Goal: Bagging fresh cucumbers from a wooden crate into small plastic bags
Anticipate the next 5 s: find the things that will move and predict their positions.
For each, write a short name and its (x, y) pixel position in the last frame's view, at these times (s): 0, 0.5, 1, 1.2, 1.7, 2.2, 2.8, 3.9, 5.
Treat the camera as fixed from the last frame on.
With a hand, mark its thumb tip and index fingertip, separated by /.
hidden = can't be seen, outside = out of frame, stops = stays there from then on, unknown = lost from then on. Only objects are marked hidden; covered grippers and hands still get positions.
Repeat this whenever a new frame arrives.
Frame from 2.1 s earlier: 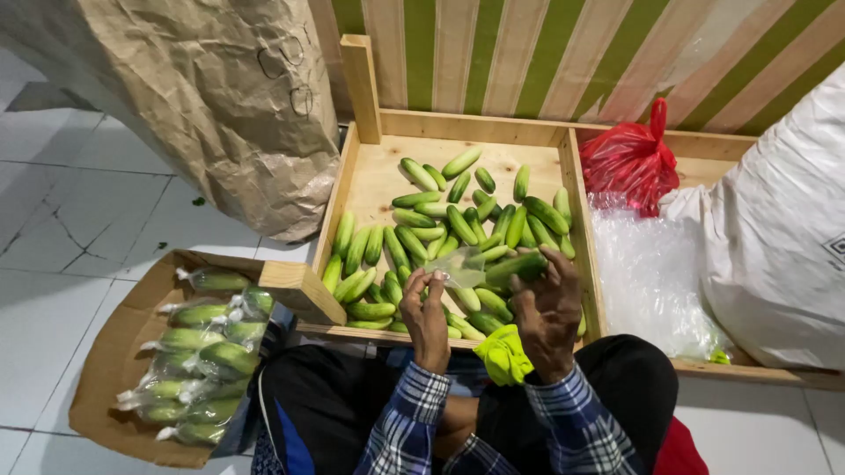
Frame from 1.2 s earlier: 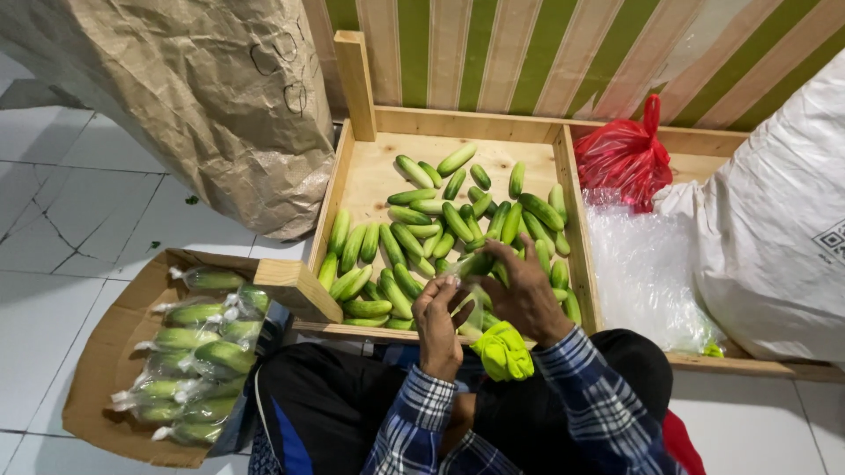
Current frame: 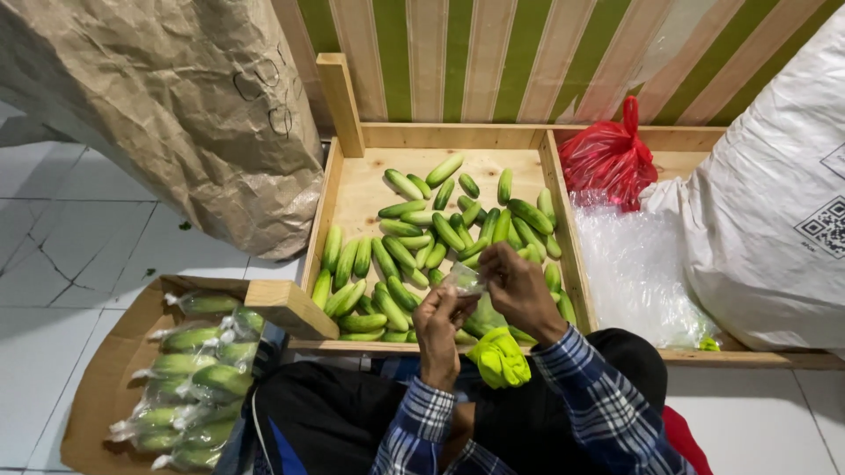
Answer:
dark green cucumber: (483, 311) (478, 304) (483, 296) (485, 304) (480, 302) (485, 310) (478, 301) (485, 295) (480, 291)
left hand: (455, 287)/(466, 293) (461, 266)/(467, 276) (474, 281)/(463, 273) (479, 289)/(468, 269) (463, 290)/(478, 270) (462, 297)/(473, 300) (459, 288)/(451, 290) (473, 279)/(460, 251) (475, 258)/(473, 260)
right hand: (493, 281)/(478, 262) (501, 283)/(471, 270) (492, 276)/(494, 279) (497, 279)/(495, 285) (508, 281)/(501, 284) (519, 288)/(479, 290) (515, 289)/(509, 287) (510, 265)/(509, 254) (483, 263)/(486, 252)

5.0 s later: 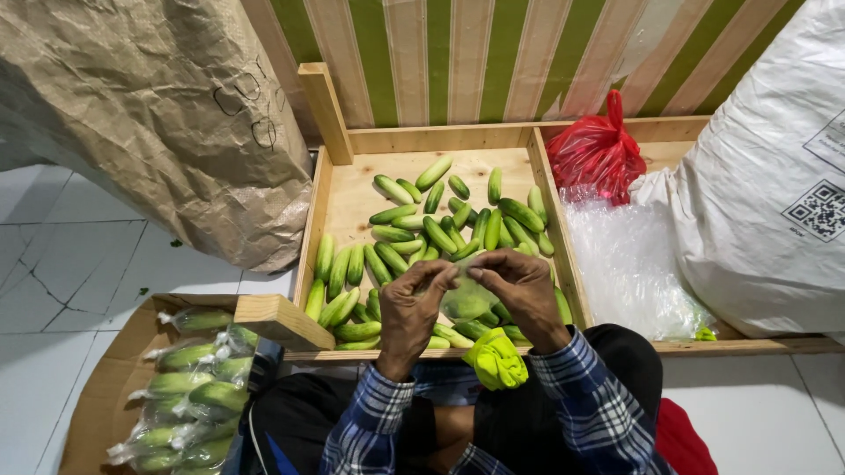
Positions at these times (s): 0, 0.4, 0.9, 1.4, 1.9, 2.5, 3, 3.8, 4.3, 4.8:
dark green cucumber: (466, 301) (459, 310) (458, 319) (465, 302) (468, 304) (477, 310) (483, 316) (494, 325) (496, 320) (498, 330)
small clear plastic bag: (465, 290) (458, 294) (460, 307) (466, 289) (468, 290) (477, 298) (488, 260) (495, 312) (495, 308) (497, 316)
left hand: (458, 268)/(457, 270) (454, 257)/(456, 265) (471, 264)/(469, 263) (468, 263)/(462, 263) (470, 260)/(470, 258) (480, 266)/(475, 254) (485, 274)/(488, 253) (488, 280)/(492, 268) (488, 280)/(505, 289) (489, 277)/(493, 271)
right hand: (468, 272)/(471, 260) (461, 285)/(462, 272) (465, 275)/(467, 258) (477, 269)/(480, 268) (479, 274)/(473, 261) (485, 262)/(490, 255) (494, 263)/(494, 258) (495, 269)/(501, 266) (494, 286)/(497, 272) (492, 277)/(492, 270)

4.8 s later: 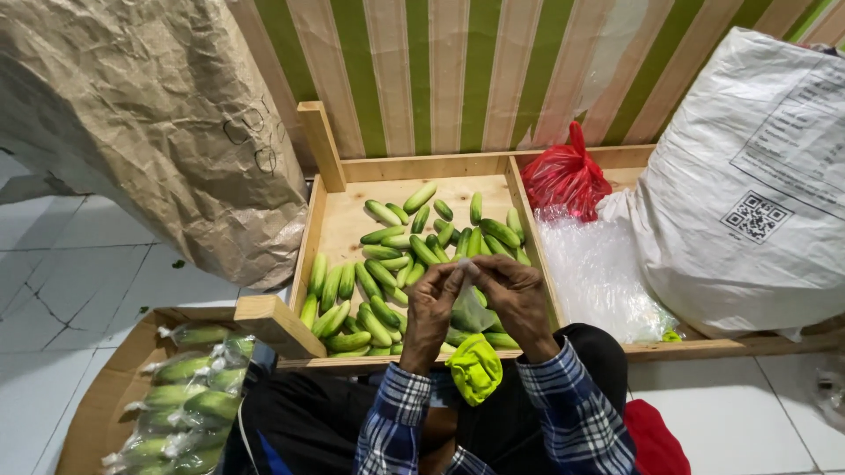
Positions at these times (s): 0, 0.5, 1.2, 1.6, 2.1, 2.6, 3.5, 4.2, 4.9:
dark green cucumber: (471, 314) (444, 337) (438, 321) (424, 305) (431, 295) (413, 291) hidden (440, 323) (436, 327)
small clear plastic bag: (470, 302) (444, 325) (438, 310) (424, 297) (431, 287) (416, 293) (428, 300) (435, 312) (433, 320)
left hand: (463, 270)/(467, 266) (446, 267)/(454, 292) (433, 261)/(433, 282) (429, 272)/(442, 274) (425, 279)/(449, 287) (429, 292)/(434, 289) (422, 299)/(422, 290) (427, 301)/(423, 302) (427, 314)/(426, 309)
right hand: (464, 266)/(463, 260) (453, 260)/(444, 260) (427, 276)/(428, 258) (430, 268)/(430, 262) (429, 277)/(433, 266) (448, 315)/(447, 311) (429, 288)/(427, 289) (423, 289)/(419, 288) (427, 313)/(423, 301)

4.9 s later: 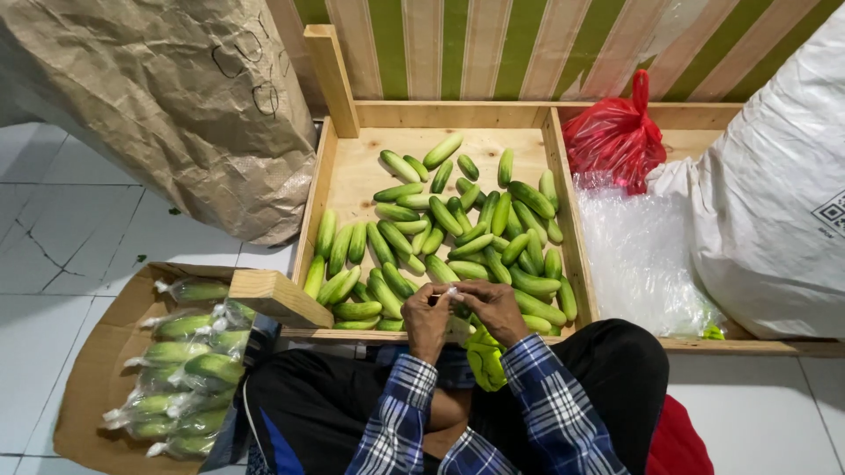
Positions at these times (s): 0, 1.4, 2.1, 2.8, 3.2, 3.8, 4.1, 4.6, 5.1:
dark green cucumber: (461, 311) (462, 285) (448, 296) (443, 294) (404, 311) (265, 360) (188, 367) (162, 400) (156, 416)
small clear plastic bag: (458, 303) (460, 276) (446, 283) (442, 286) (401, 306) (261, 367) (182, 373) (159, 401) (152, 417)
left hand: (450, 294)/(450, 289) (456, 266)/(455, 259) (430, 269)/(438, 268) (436, 272)/(434, 272) (381, 289)/(386, 291) (190, 355)/(197, 361) (109, 369)/(116, 373) (104, 386)/(106, 386) (107, 405)/(116, 406)
right hand: (452, 297)/(449, 283) (458, 267)/(450, 258) (441, 287)/(450, 266) (442, 291)/(440, 263) (399, 335)/(398, 277) (293, 353)/(285, 332) (213, 360)/(213, 345) (180, 399)/(192, 384) (180, 434)/(172, 399)

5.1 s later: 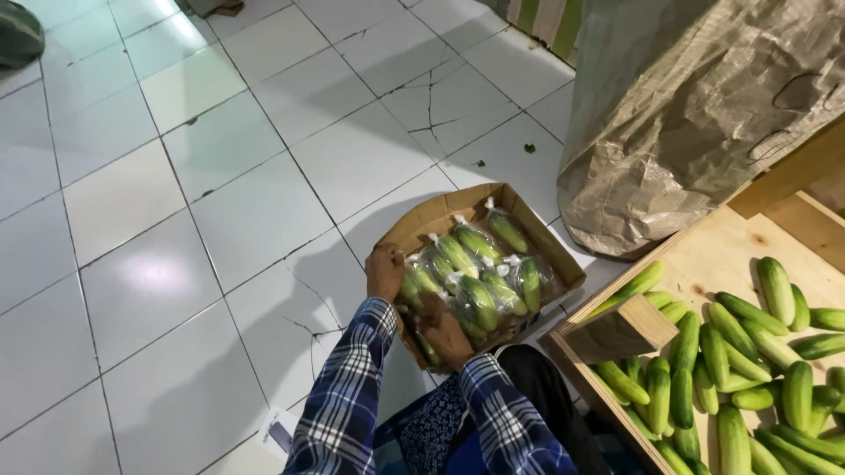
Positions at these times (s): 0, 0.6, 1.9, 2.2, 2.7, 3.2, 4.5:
left hand: (397, 251)/(399, 257) (422, 312)/(419, 305) (722, 460)/(744, 446) outside outside outside outside/(820, 474)
right hand: (428, 325)/(429, 287) (416, 332)/(419, 299) outside/(757, 462) outside outside outside outside

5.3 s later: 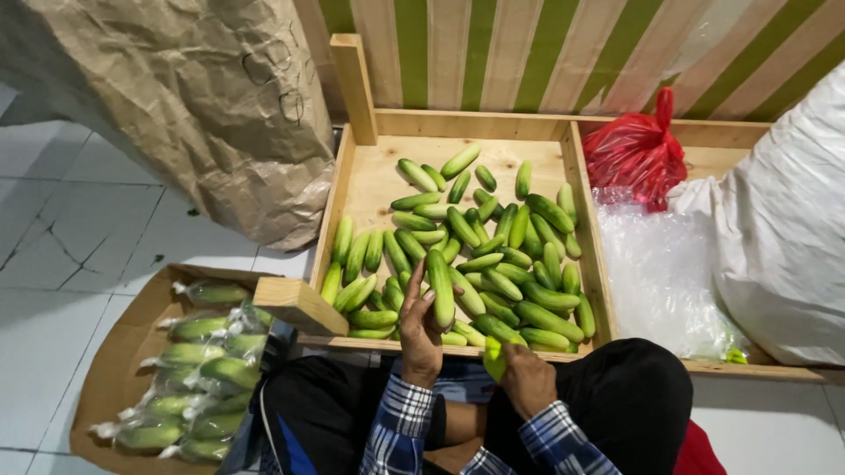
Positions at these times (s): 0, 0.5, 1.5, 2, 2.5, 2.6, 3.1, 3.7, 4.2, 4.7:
green cucumber with pale end: (440, 288) (444, 304) (474, 310) (486, 331) (489, 337) (480, 335) (490, 330) (486, 327) (491, 326) (482, 322)
neon yellow-green cloth: (495, 358) (495, 337) (484, 333) (513, 303) (529, 283) (511, 305) (518, 287) (515, 286) (524, 271) (500, 314)
left hand: (430, 292)/(427, 259) (430, 298)/(442, 283) (456, 302)/(467, 278) (473, 304)/(483, 289) (480, 313)/(488, 298) (468, 308)/(475, 292) (481, 302)/(488, 293) (476, 299)/(480, 284) (477, 301)/(489, 283) (475, 303)/(483, 274)
right hand: (507, 365)/(506, 352) (525, 349)/(521, 320) (492, 362)/(495, 328) (524, 324)/(524, 296) (530, 304)/(535, 275) (528, 328)/(524, 298) (530, 309)/(529, 275) (527, 309)/(528, 275) (530, 290)/(537, 261) (522, 347)/(516, 312)

